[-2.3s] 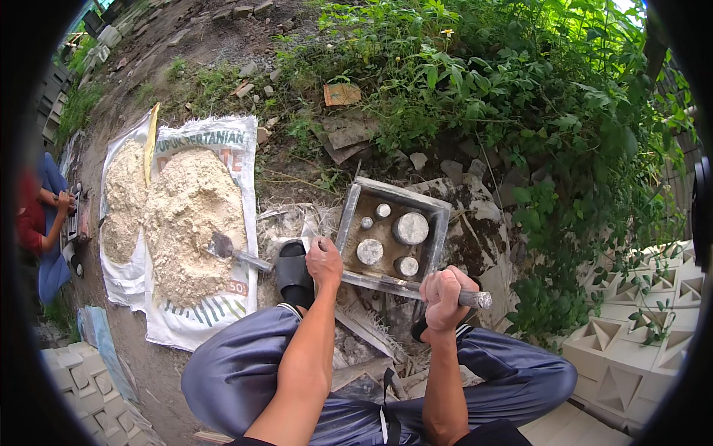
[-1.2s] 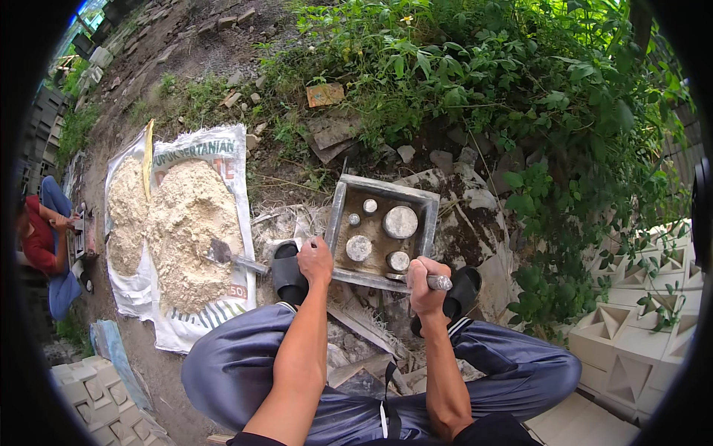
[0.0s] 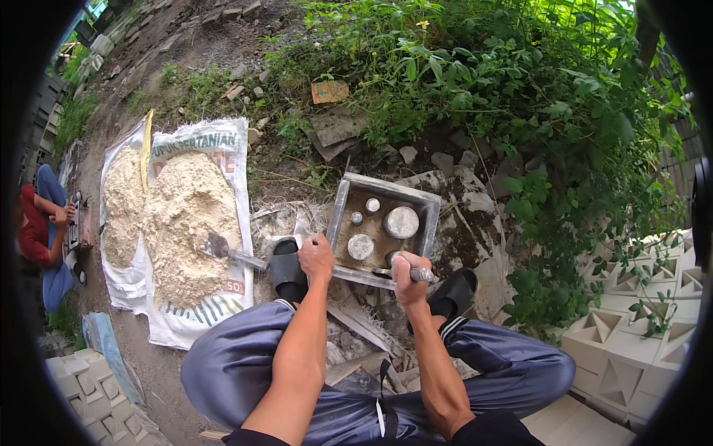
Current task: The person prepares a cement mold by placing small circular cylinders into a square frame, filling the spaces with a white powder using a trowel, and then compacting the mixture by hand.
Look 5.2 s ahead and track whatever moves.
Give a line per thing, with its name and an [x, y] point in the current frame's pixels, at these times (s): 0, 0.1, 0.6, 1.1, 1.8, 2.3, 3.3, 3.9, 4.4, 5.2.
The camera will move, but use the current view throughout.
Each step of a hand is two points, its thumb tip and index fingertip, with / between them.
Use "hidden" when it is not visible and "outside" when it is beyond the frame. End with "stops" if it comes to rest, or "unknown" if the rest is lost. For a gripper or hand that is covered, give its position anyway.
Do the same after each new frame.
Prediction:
metal tamper rod: [405, 273] [405, 272] [429, 262] [395, 266] [420, 282] [415, 274] [430, 276] [419, 275] [428, 268] [415, 263]
left hand: [317, 235]/[318, 241] [315, 234]/[317, 242] [317, 235]/[318, 242] [319, 234]/[320, 241] [319, 234]/[319, 240] [320, 235]/[320, 240] [320, 234]/[320, 240] [320, 231]/[321, 238] [319, 233]/[318, 239] [312, 277]/[305, 270]
right hand: [401, 259]/[403, 278] [399, 255]/[401, 277] [421, 232]/[422, 262] [389, 247]/[394, 270] [414, 259]/[410, 281] [412, 252]/[410, 273] [432, 253]/[429, 276] [417, 258]/[417, 277] [416, 251]/[418, 270] [392, 312]/[399, 316]

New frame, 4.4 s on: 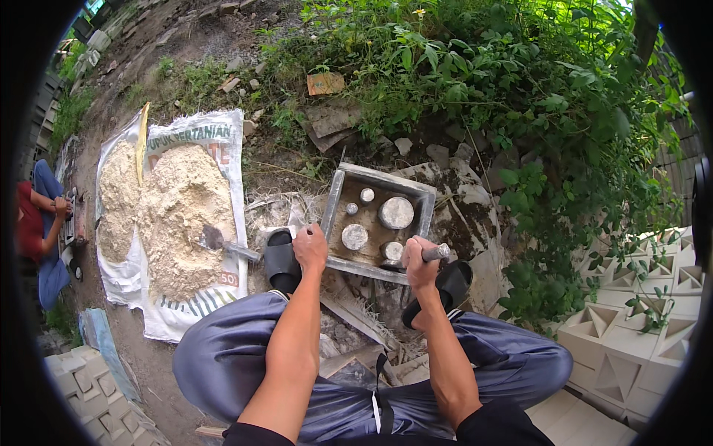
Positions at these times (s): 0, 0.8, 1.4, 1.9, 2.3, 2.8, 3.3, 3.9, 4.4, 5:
left hand: [312, 224]/[312, 230] [305, 268]/[299, 262] [366, 294]/[365, 271] [372, 293]/[367, 270] [369, 291]/[366, 271] [361, 292]/[364, 270] [354, 278]/[354, 266] [347, 263]/[349, 260] [356, 269]/[358, 264] [271, 246]/[282, 240]
right hand: [410, 241]/[411, 259] [386, 304]/[393, 309] [398, 299]/[410, 281] [397, 271]/[408, 243] [387, 278]/[401, 247] [386, 283]/[396, 259] [398, 266]/[394, 254] [386, 256]/[382, 256] [395, 249]/[389, 244] [394, 224]/[395, 218]

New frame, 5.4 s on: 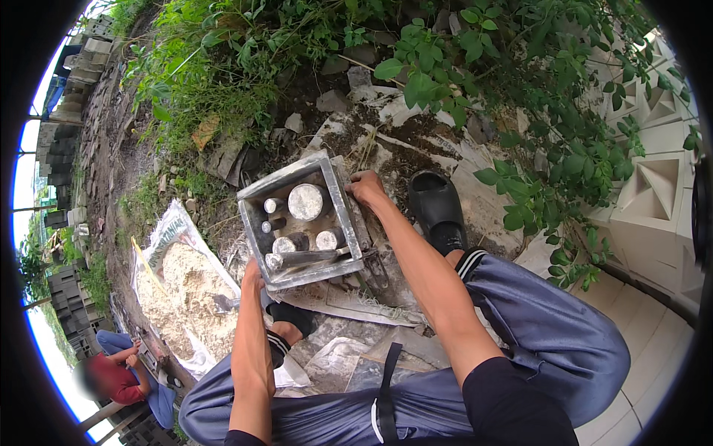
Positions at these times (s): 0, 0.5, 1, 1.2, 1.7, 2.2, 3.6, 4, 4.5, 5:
left hand: [265, 253]/[272, 250] [261, 238]/[265, 237] [262, 242]/[267, 240] [260, 249]/[265, 246] [271, 260]/[276, 255] [288, 273]/[284, 265] [357, 280]/[342, 269] [372, 275]/[350, 259] [370, 273]/[356, 258] [369, 273]/[358, 255]
right hand: [343, 191]/[351, 184] [348, 203]/[357, 198] [350, 200]/[357, 195] [349, 197]/[352, 193] [360, 215]/[363, 214] [370, 221]/[372, 231] [391, 239]/[384, 222] [368, 198]/[356, 180] [389, 240]/[376, 226] [396, 264]/[390, 239]

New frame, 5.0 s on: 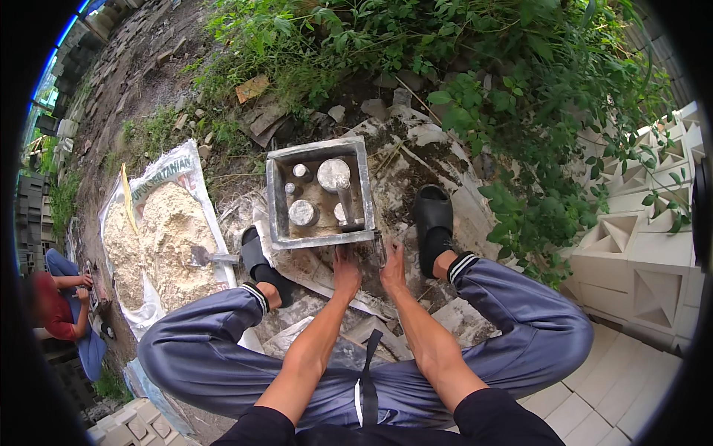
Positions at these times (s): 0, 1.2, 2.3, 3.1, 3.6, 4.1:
left hand: [356, 264]/[350, 245] [348, 254]/[351, 243] [317, 245]/[320, 237] [182, 239]/[183, 236] [192, 268]/[192, 266] [179, 267]/[179, 262]
right hand: [382, 262]/[384, 237] [363, 254]/[361, 244] [332, 245]/[326, 235] [194, 242]/[190, 232] [198, 262]/[194, 258] [209, 239]/[202, 235]

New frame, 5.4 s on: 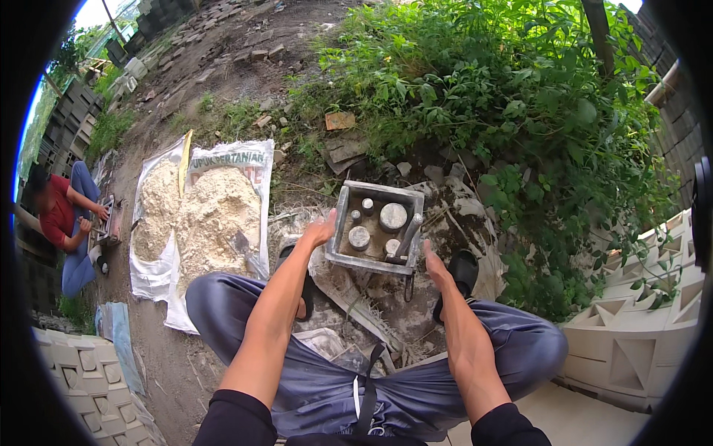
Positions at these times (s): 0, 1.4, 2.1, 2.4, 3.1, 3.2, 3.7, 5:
square metal mold with cylinders: [375, 227] [385, 228] [379, 234] [433, 241] [459, 251] stops
left hand: [335, 211]/[322, 220] [336, 209]/[345, 218] [345, 210]/[352, 221] [406, 218]/[404, 235] [435, 229]/[419, 240] [436, 229]/[420, 240] [404, 254]/[405, 246] [312, 201]/[299, 195]
right hand: [425, 241]/[426, 248] [413, 238]/[399, 243] [411, 253]/[405, 266] [462, 262]/[452, 270] [490, 266]/[479, 270] [491, 266]/[480, 270] [489, 295]/[487, 293] [353, 238]/[368, 233]

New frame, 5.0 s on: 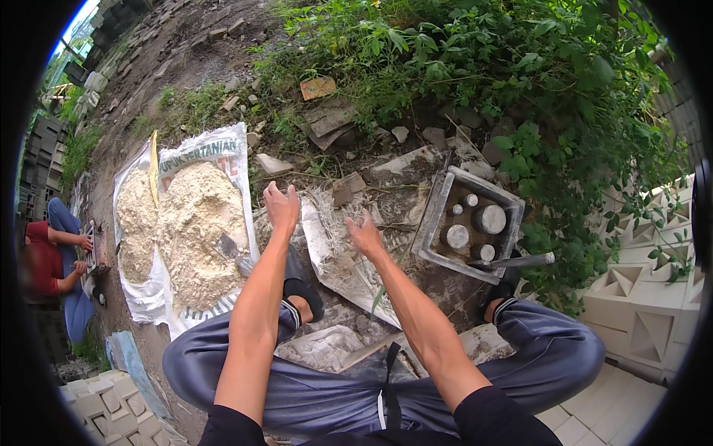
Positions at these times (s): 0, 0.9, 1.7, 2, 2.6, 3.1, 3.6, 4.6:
square metal mold with cylinders: [472, 225] [472, 225] [468, 225] [461, 226] [388, 233] [358, 239] [388, 216] [392, 217]
left hand: [295, 188]/[279, 184] [381, 213]/[373, 206] [432, 209]/[427, 212] [422, 215]/[414, 218] [334, 233]/[345, 234] [304, 237]/[315, 235] [334, 202]/[344, 206] [340, 206]/[353, 206]
right hand: [349, 223]/[365, 213] [509, 272]/[501, 271] [511, 234]/[504, 228] [504, 228]/[493, 223] [428, 218]/[417, 223] [399, 217]/[384, 221] [424, 210]/[427, 221] [426, 202]/[436, 196]

